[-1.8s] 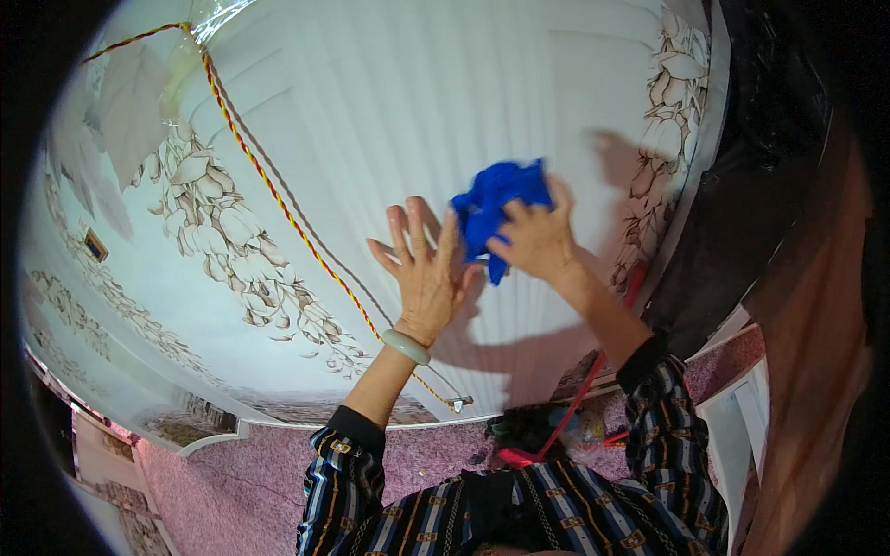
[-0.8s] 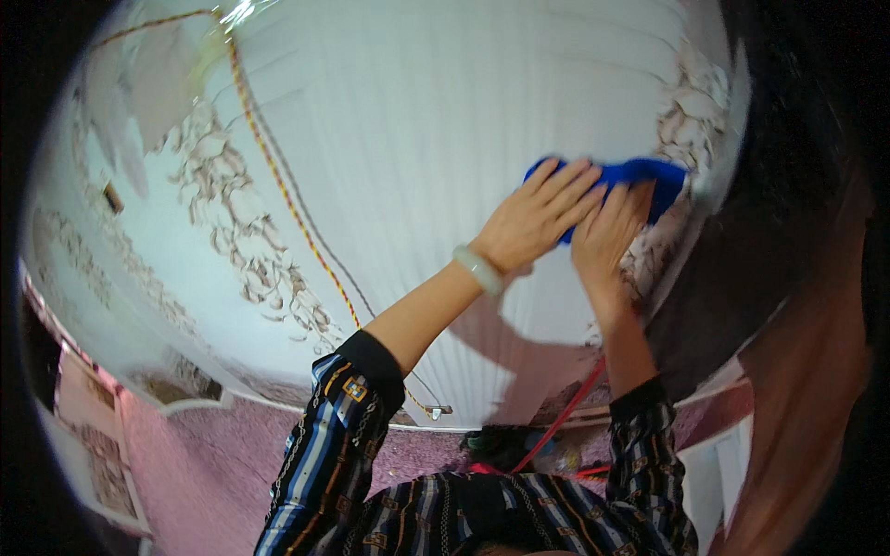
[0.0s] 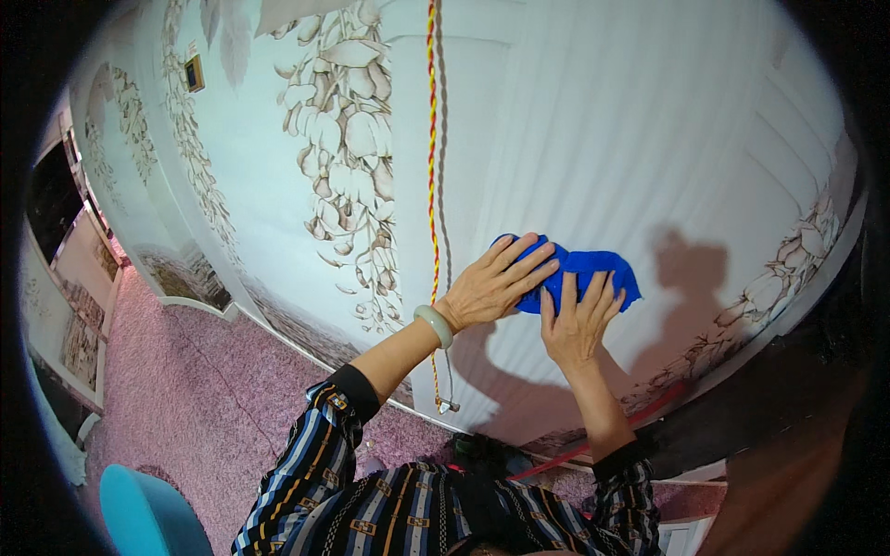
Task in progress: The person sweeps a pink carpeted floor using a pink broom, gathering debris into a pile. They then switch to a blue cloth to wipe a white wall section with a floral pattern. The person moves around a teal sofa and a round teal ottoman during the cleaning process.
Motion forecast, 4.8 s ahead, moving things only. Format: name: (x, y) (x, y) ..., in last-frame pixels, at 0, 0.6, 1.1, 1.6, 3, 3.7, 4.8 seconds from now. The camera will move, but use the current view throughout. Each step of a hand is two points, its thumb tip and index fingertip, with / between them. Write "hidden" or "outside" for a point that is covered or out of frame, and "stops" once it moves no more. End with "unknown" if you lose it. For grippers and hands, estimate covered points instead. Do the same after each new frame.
blue cleaning cloth: (570, 275) (599, 242) (677, 149) (577, 328) (417, 169) (407, 169) (410, 291)
left hand: (524, 288)/(557, 256) (563, 269)/(599, 237) (645, 201)/(678, 156) (544, 340)/(582, 327) (410, 203)/(419, 166) (403, 190)/(417, 157) (386, 290)/(406, 278)
right hand: (551, 286)/(574, 258) (594, 256)/(614, 224) (671, 174)/(690, 136) (572, 340)/(592, 321) (411, 190)/(425, 150) (407, 185)/(431, 154) (421, 303)/(421, 279)

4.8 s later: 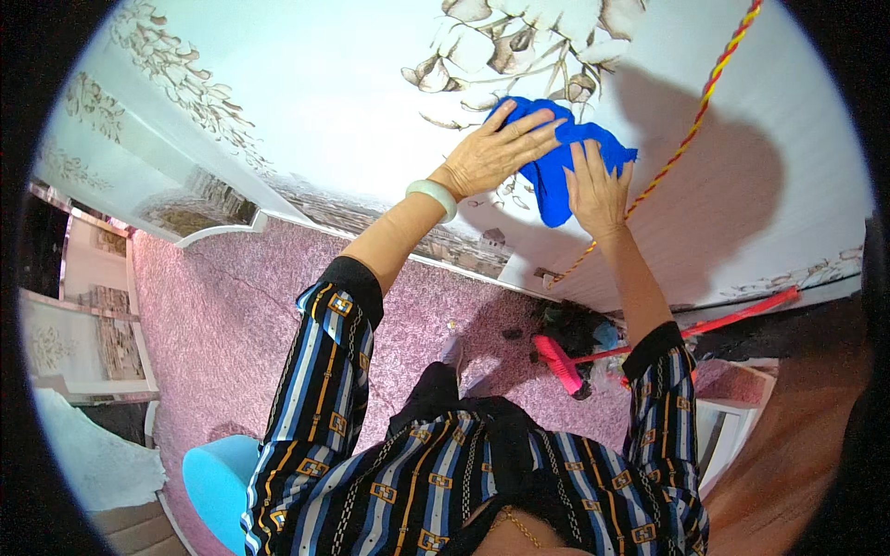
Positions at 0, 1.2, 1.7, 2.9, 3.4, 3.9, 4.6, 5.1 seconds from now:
blue cleaning cloth: (560, 153) (522, 173) (506, 191) (491, 226) (492, 244) (473, 260) (465, 262) (467, 264)
left hand: (526, 153)/(561, 136) (516, 185)/(519, 172) (510, 203)/(513, 192) (482, 227)/(475, 216) (480, 256)/(472, 244) (473, 269)/(465, 258) (458, 268)/(457, 259) (456, 266)/(460, 264)
right hand: (569, 167)/(575, 138) (522, 191)/(538, 170) (508, 200)/(519, 187) (496, 224)/(492, 213) (494, 247)/(481, 237) (473, 269)/(459, 261) (465, 267)/(451, 260) (460, 265)/(450, 259)

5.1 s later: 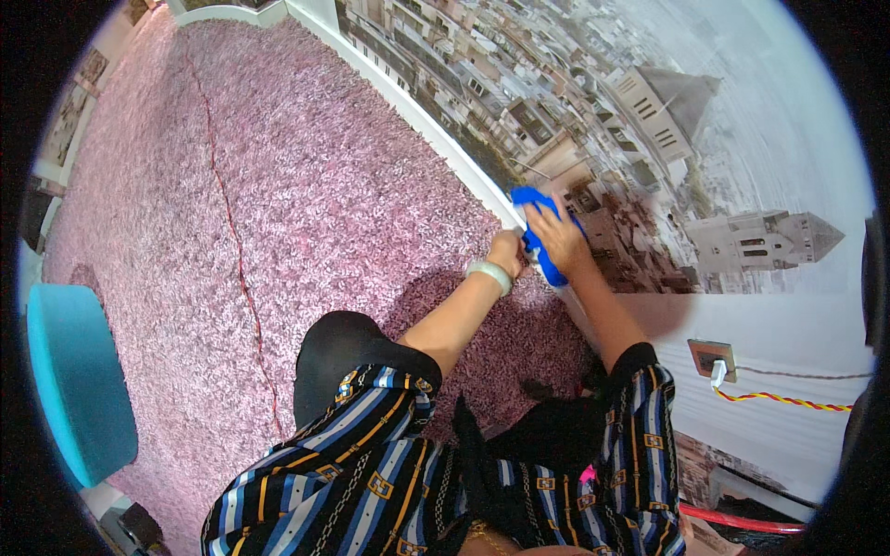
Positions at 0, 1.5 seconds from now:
blue cleaning cloth: (544, 234) (581, 218)
left hand: (519, 225)/(526, 225) (567, 228)/(557, 208)
right hand: (536, 228)/(525, 206) (582, 247)/(564, 219)

